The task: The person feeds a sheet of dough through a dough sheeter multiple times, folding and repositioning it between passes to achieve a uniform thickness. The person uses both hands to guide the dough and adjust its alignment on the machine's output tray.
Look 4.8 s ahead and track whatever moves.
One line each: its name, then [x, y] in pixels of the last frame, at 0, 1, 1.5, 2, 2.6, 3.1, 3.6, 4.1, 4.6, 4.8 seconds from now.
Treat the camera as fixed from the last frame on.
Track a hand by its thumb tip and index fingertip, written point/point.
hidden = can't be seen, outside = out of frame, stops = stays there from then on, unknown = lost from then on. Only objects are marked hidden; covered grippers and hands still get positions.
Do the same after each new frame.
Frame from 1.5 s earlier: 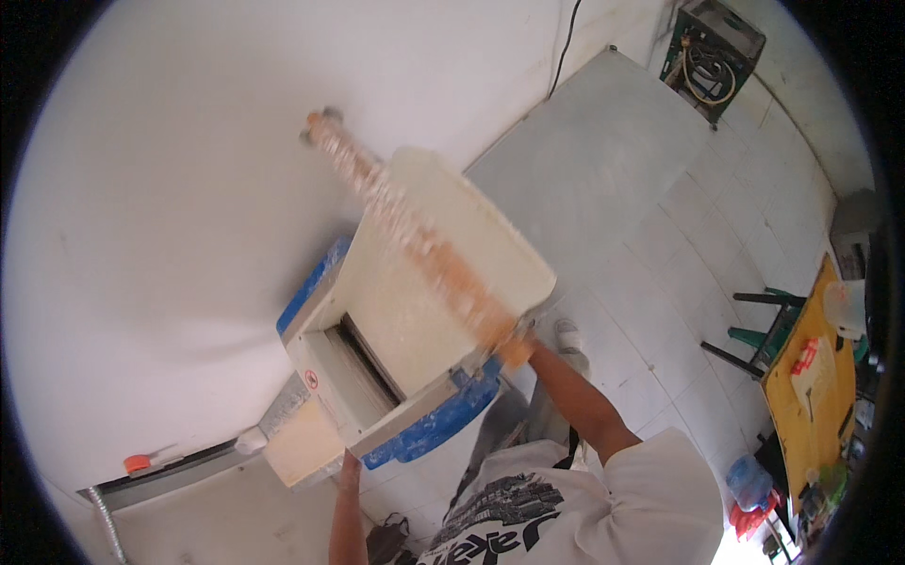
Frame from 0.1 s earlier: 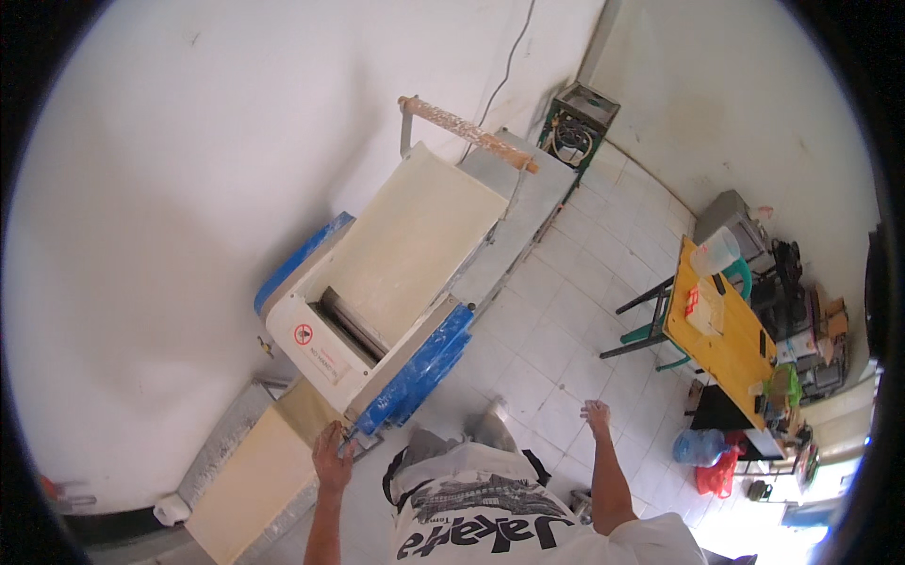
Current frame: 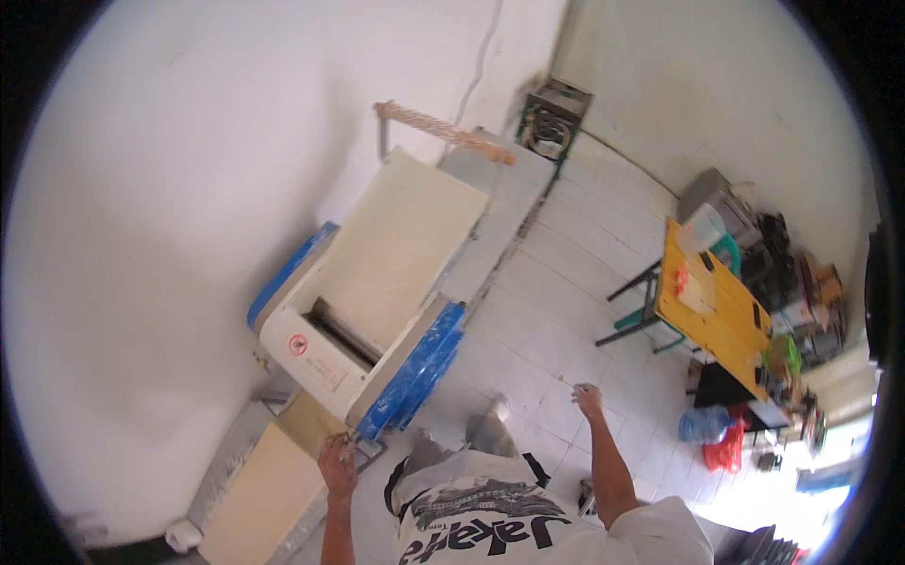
metal T-handle adjustment screw: [348, 444] [325, 424] [325, 423] [325, 424] [334, 435] [331, 434] [345, 444] [347, 444] [359, 430] [339, 449]
left hand: [356, 446]/[344, 437] [324, 420]/[314, 404] [302, 393]/[314, 408] [320, 415]/[303, 399] [331, 431]/[314, 413] [332, 434]/[321, 421] [331, 429]/[338, 435] [358, 445]/[338, 440] [352, 443]/[326, 434] [348, 449]/[327, 439]
right hand: [575, 386]/[573, 387] [545, 520]/[544, 517] outside outside/[552, 564] outside/[535, 562] [546, 557]/[541, 555] [559, 521]/[552, 521] [602, 404]/[599, 405] [603, 416]/[600, 416] [600, 453]/[597, 455]

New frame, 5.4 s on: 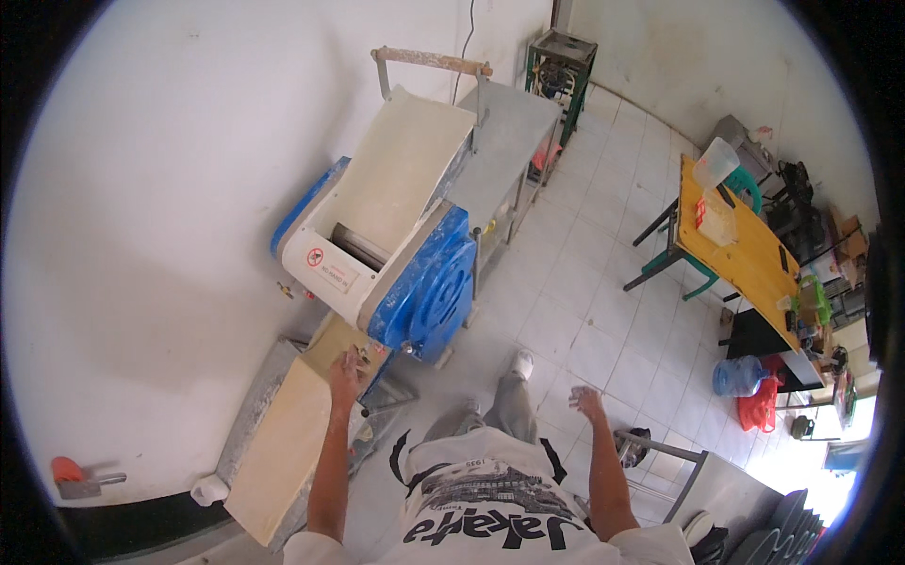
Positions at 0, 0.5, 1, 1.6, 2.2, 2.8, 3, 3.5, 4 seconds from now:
left hand: [357, 354]/[359, 354] [361, 357]/[353, 352] [356, 354]/[376, 363] [373, 337]/[376, 332] [392, 347]/[389, 341] [339, 425]/[337, 421] [338, 401]/[336, 398] [387, 325]/[387, 310] [396, 281]/[399, 273]
right hand: [574, 390]/[571, 389] [571, 458]/[568, 458] [596, 427]/[594, 424] [624, 442]/[624, 439] [596, 412]/[596, 414] [474, 396]/[472, 394] [412, 384]/[412, 382] [394, 327]/[398, 308] [421, 309]/[429, 289]

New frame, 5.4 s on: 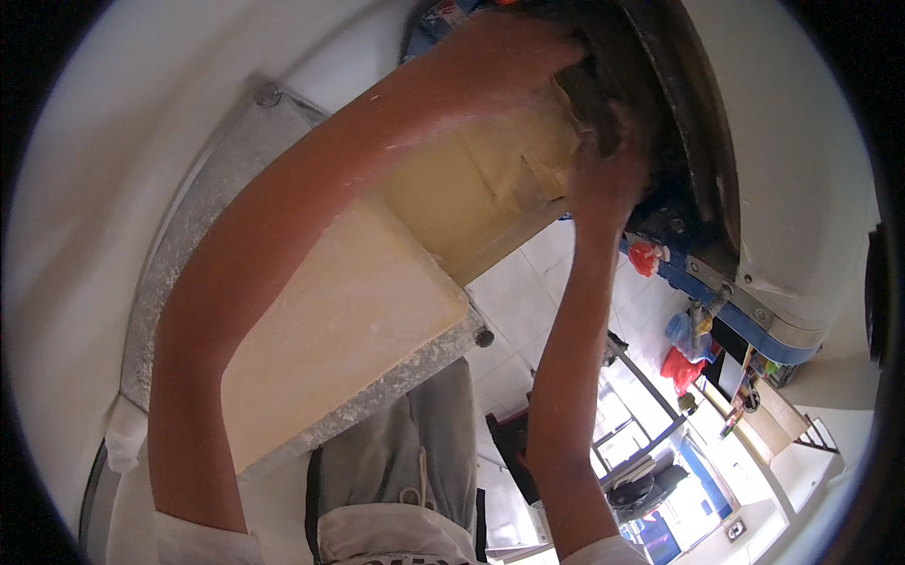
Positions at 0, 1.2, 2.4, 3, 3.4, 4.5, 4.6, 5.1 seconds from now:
left hand: [533, 73]/[558, 57] [495, 125]/[475, 101] [491, 213]/[476, 158] [481, 197]/[457, 176] [465, 139]/[457, 154] [479, 188]/[456, 201] [477, 188]/[454, 202] [478, 190]/[462, 196]
right hand: [587, 127]/[606, 107] [532, 158]/[519, 155] [499, 173]/[480, 157] [504, 160]/[492, 140] [513, 175]/[506, 153] [492, 157]/[490, 140] [485, 161]/[483, 143] [480, 156]/[479, 144]

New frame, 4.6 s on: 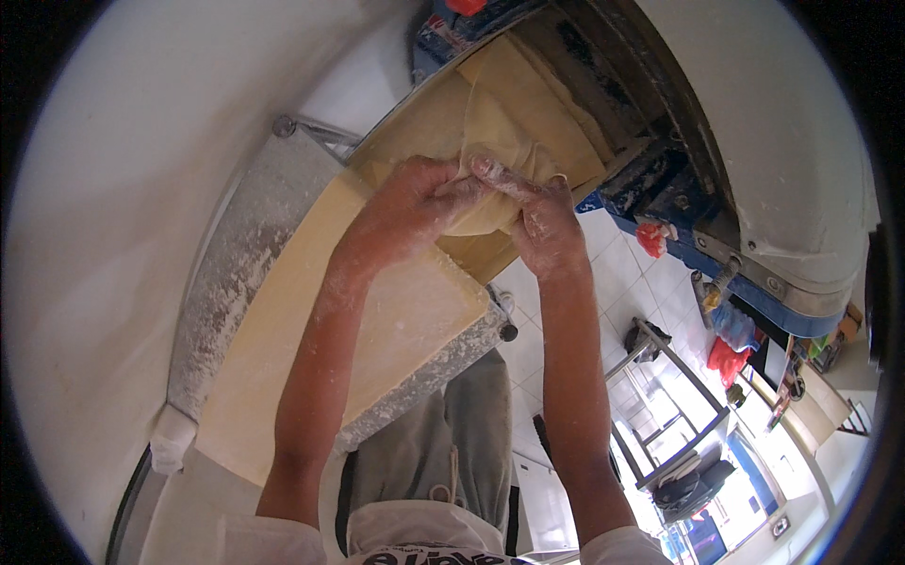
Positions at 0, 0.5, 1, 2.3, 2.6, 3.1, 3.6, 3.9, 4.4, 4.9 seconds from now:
long yellow dough sheet: [385, 304] [394, 293] [384, 305] [391, 300] [402, 295] [395, 300] [370, 288] [365, 309] [321, 395] [312, 357]
left hand: [484, 187]/[467, 203] [485, 189]/[475, 197] [476, 196]/[468, 200] [490, 202]/[461, 188] [501, 192]/[472, 172] [487, 192]/[470, 186] [342, 157]/[340, 141] [333, 201]/[343, 177] [234, 305]/[240, 279] [256, 359]/[242, 351]
right hand: [487, 161]/[487, 145] [483, 157]/[483, 146] [481, 165]/[488, 150] [505, 161]/[499, 148] [505, 161]/[498, 153] [500, 166]/[480, 148] [438, 222]/[443, 192] [419, 231]/[419, 208] [377, 346]/[373, 330] [323, 421]/[318, 413]

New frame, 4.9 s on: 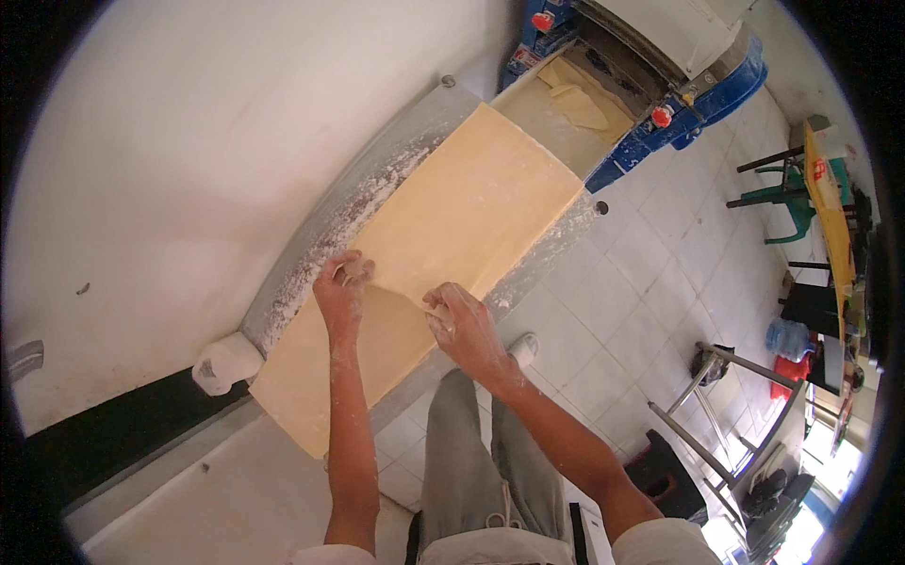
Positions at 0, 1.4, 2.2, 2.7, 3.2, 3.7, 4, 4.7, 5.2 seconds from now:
long yellow dough sheet: [431, 254] [489, 184] [504, 169] [450, 190] [418, 253] [419, 261] [421, 257] [407, 262] [407, 262]
left hand: [369, 264]/[358, 255] [539, 19]/[535, 12] outside [430, 137]/[412, 128] [378, 248]/[367, 244] [364, 251]/[355, 245] [362, 255]/[355, 249] [426, 305]/[412, 295] [405, 303]/[392, 313]
right hand: [431, 317]/[430, 300] [648, 97]/[640, 82] [668, 26]/[676, 2] [571, 193]/[562, 165] [480, 310]/[453, 284] [460, 332]/[436, 314] [455, 337]/[429, 318] [504, 231]/[503, 224] [570, 146]/[569, 142]

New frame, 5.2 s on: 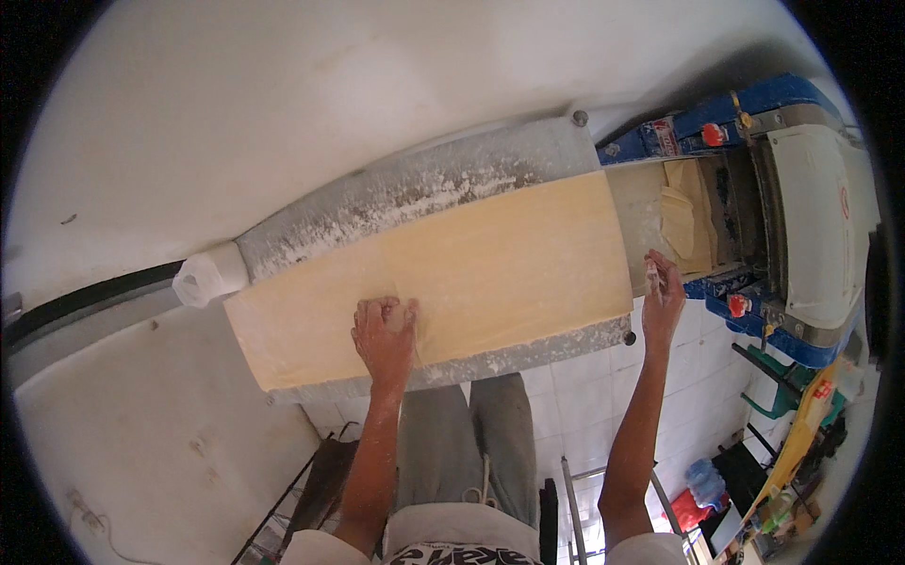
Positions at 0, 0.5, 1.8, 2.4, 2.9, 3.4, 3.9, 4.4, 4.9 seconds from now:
left hand: [413, 307]/[396, 309] [403, 305]/[394, 304] [389, 305]/[388, 295] [464, 292]/[438, 244] [475, 318]/[444, 269] [323, 330]/[300, 297] [301, 329]/[272, 303] [295, 320]/[266, 296] [417, 278]/[392, 237]
right hand: [649, 263]/[651, 255] [632, 261]/[633, 250] [617, 272]/[626, 261] [535, 235]/[544, 185] [454, 233]/[456, 199] [212, 287]/[209, 280] [221, 272]/[225, 267] [516, 246]/[541, 222] [558, 206]/[592, 178]

